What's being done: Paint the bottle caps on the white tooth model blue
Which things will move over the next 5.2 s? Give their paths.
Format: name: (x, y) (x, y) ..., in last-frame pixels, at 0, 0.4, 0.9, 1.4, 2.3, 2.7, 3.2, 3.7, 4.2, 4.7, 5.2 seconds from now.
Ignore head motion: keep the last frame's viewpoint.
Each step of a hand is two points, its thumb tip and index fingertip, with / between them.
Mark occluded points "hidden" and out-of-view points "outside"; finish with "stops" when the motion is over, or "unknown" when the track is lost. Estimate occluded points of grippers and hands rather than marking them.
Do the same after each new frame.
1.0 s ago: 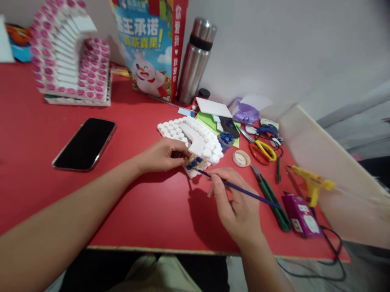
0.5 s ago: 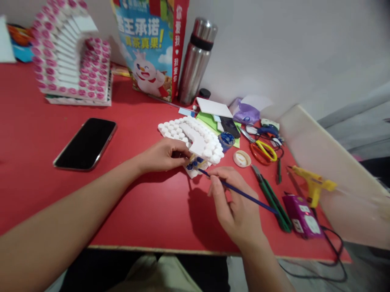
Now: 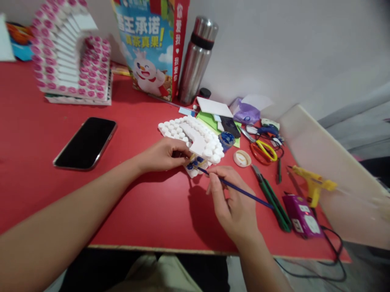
blue paintbrush: (235, 187) (230, 185) (228, 183) (241, 190) (239, 186) (238, 184) (241, 190) (240, 187) (248, 186) (290, 122) (255, 132)
right hand: (212, 177)/(206, 175) (210, 176)/(204, 175) (209, 175)/(203, 174) (215, 179)/(209, 181) (214, 176)/(209, 181) (216, 174)/(210, 179) (215, 178)/(209, 183) (216, 176)/(211, 180) (223, 176)/(217, 181) (269, 120)/(260, 128) (244, 131)/(237, 134)

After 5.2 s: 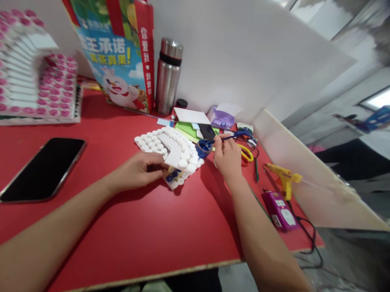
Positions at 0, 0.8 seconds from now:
blue paintbrush: (227, 138) (240, 177)
right hand: (216, 137)/(212, 140) (236, 168)/(228, 176)

